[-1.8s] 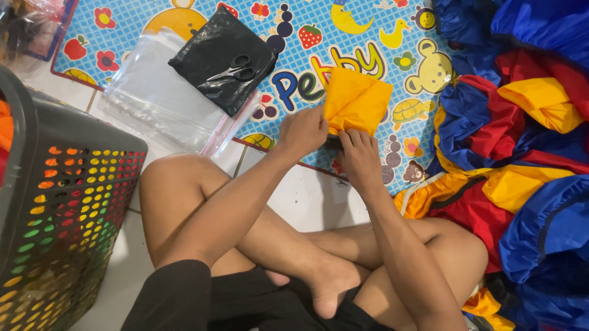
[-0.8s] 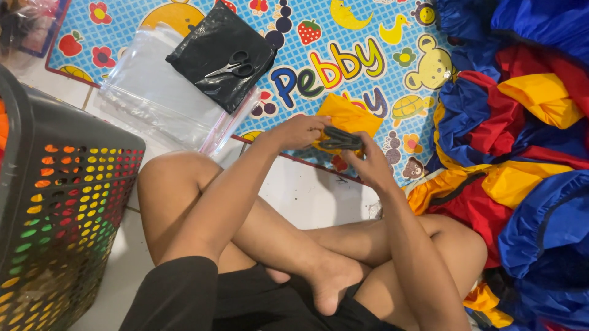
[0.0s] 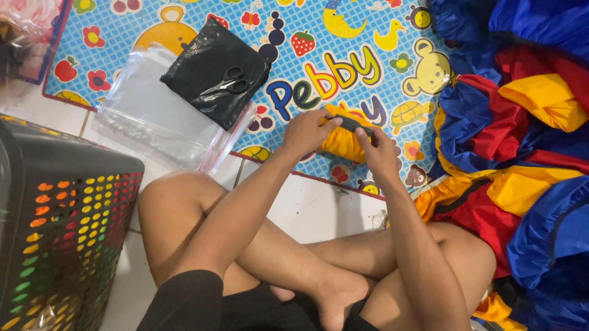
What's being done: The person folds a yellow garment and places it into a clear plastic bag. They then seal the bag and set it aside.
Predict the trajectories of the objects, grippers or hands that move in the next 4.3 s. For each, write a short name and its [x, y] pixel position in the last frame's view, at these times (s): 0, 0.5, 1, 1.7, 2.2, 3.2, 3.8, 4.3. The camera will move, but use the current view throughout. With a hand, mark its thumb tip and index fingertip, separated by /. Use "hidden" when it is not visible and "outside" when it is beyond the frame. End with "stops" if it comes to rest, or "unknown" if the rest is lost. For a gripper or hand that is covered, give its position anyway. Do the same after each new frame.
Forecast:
folded yellow garment with black trim: [344, 135] [343, 137] [345, 140] [350, 132] [347, 132] [332, 167] [346, 119] [351, 118]
left hand: [339, 118]/[332, 118] [338, 112]/[331, 116] [350, 126]/[349, 123] [344, 139]/[354, 113] [346, 140]/[354, 113] [332, 153]/[337, 138] [342, 128]/[343, 129] [348, 127]/[340, 127]
right hand: [359, 128]/[360, 132] [356, 123]/[361, 121] [358, 131]/[361, 126] [349, 139]/[361, 115] [350, 138]/[361, 115] [342, 159]/[344, 146] [356, 139]/[353, 130] [368, 130]/[363, 131]

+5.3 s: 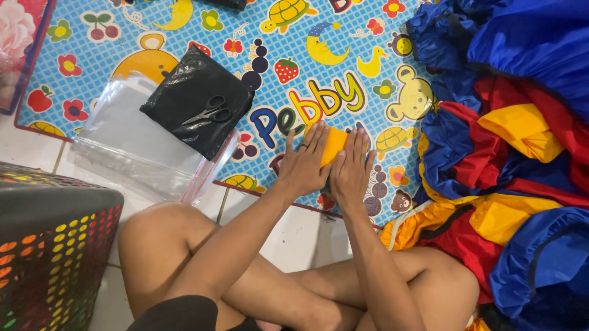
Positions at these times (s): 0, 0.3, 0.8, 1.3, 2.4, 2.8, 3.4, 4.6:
left hand: [330, 163]/[329, 129] [328, 163]/[317, 124] [324, 168]/[310, 119] [343, 153]/[343, 126] [342, 158]/[338, 127] [332, 159]/[339, 126] [328, 143]/[326, 117] [325, 160]/[316, 124]
right hand: [343, 152]/[352, 131] [341, 154]/[360, 134] [337, 147]/[353, 126] [353, 149]/[365, 129] [387, 141]/[395, 119] [357, 138]/[361, 117] [343, 143]/[364, 125] [338, 162]/[354, 131]

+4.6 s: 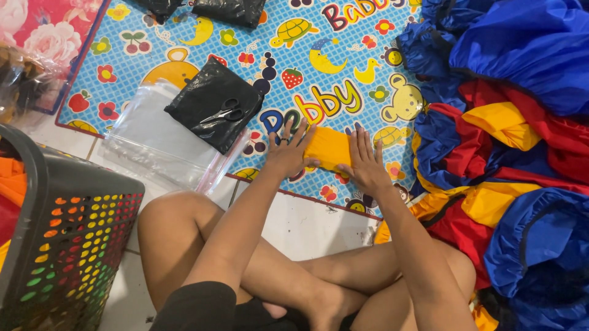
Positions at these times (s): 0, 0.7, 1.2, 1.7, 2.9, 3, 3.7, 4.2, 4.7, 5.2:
folded yellow garment with black trim: [329, 149] [330, 149] [327, 148] [341, 151] [329, 145] [330, 144] [334, 144] [338, 145] [340, 133] [339, 150]
left hand: [323, 158]/[315, 126] [317, 169]/[309, 121] [360, 155]/[367, 134] [341, 148]/[339, 125] [331, 144]/[320, 118] [332, 145]/[318, 117] [332, 153]/[329, 111] [334, 153]/[321, 99] [304, 97]/[333, 143] [340, 141]/[336, 135]
right hand: [335, 160]/[350, 133] [338, 171]/[350, 137] [342, 170]/[350, 139] [341, 167]/[351, 136] [341, 153]/[349, 134] [341, 153]/[349, 134] [334, 148]/[346, 124] [336, 160]/[348, 143] [358, 140]/[354, 136] [361, 141]/[375, 137]

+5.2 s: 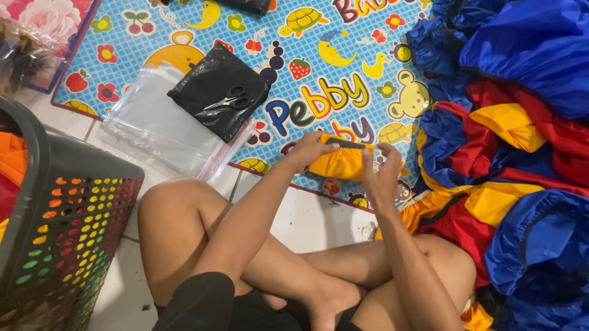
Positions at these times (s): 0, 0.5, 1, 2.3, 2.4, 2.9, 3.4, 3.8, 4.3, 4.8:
folded yellow garment with black trim: [341, 158] [342, 153] [349, 143] [328, 157] stops
clear plastic bag: hidden hidden hidden hidden hidden hidden [196, 148] [297, 167] [307, 168] [310, 176]
left hand: [341, 149]/[337, 141] [338, 139]/[330, 133] [347, 142]/[357, 128] [301, 110]/[311, 106] [282, 109]/[290, 101] [189, 118]/[198, 113] [199, 120]/[209, 116] [254, 141]/[264, 135] [307, 178]/[297, 166] [304, 174]/[299, 172]
right hand: [363, 149]/[378, 146] [358, 140]/[367, 143] [356, 144]/[355, 133] [362, 138]/[370, 125] [360, 139]/[364, 127] [239, 173]/[233, 164] [225, 143]/[230, 143] [349, 151]/[324, 166] [313, 172]/[313, 172] [315, 169]/[313, 172]

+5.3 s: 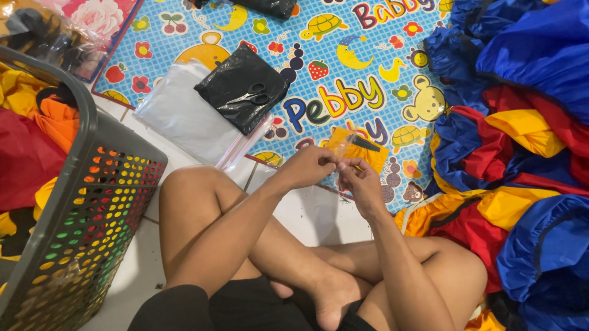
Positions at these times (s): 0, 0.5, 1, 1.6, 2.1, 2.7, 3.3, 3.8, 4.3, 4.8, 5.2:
folded yellow garment with black trim: [359, 151] [359, 151] [359, 151] [359, 151] [359, 151] [359, 151] [359, 151] [359, 151] [350, 154] [346, 170] [344, 176]
clear plastic bag: [341, 167] [344, 166] [345, 162] [341, 165] [349, 157] [334, 162] [296, 153] [295, 125] [259, 93] [266, 148] [280, 147]
left hand: [334, 164]/[340, 168] [333, 146]/[323, 167] [328, 168]/[334, 173] [324, 165]/[312, 182] [326, 178]/[310, 194] [338, 203]/[338, 170] [258, 129]/[254, 127] [270, 106]/[271, 117] [263, 91]/[258, 106] [324, 139]/[315, 139] [332, 178]/[325, 186]
right hand: [341, 166]/[342, 163] [345, 169]/[349, 166] [346, 173]/[347, 170] [356, 176]/[358, 173] [367, 187]/[369, 185] [350, 188]/[344, 184] [376, 180]/[381, 165] [363, 168]/[363, 160] [353, 163]/[350, 153] [353, 169]/[371, 155] [347, 174]/[363, 168]

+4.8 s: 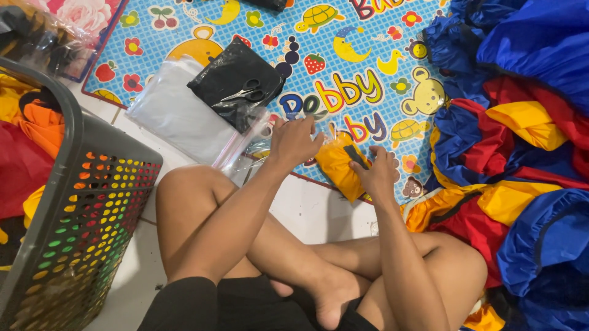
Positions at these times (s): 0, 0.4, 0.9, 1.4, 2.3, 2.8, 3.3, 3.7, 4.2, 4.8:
folded yellow garment with black trim: [345, 166] [344, 173] [357, 168] [354, 160] [347, 176] [350, 161] [356, 161] [351, 158] [345, 187] [354, 171]
clear plastic bag: [262, 147] [276, 146] stops
left hand: [322, 136]/[313, 135] [331, 175]/[324, 183] [324, 160]/[326, 170] [353, 173]/[355, 152] [355, 168]/[347, 144] [351, 139]/[343, 151] [360, 143]/[348, 151] [347, 129]/[344, 138] [348, 173]/[350, 172] [342, 130]/[331, 145]
right hand: [352, 165]/[370, 150] [346, 170]/[362, 164] [369, 180]/[374, 166] [374, 167]/[364, 169] [362, 163]/[362, 174] [396, 154]/[375, 157] [384, 158]/[379, 152] [385, 158]/[384, 152] [347, 164]/[345, 155] [381, 160]/[365, 174]

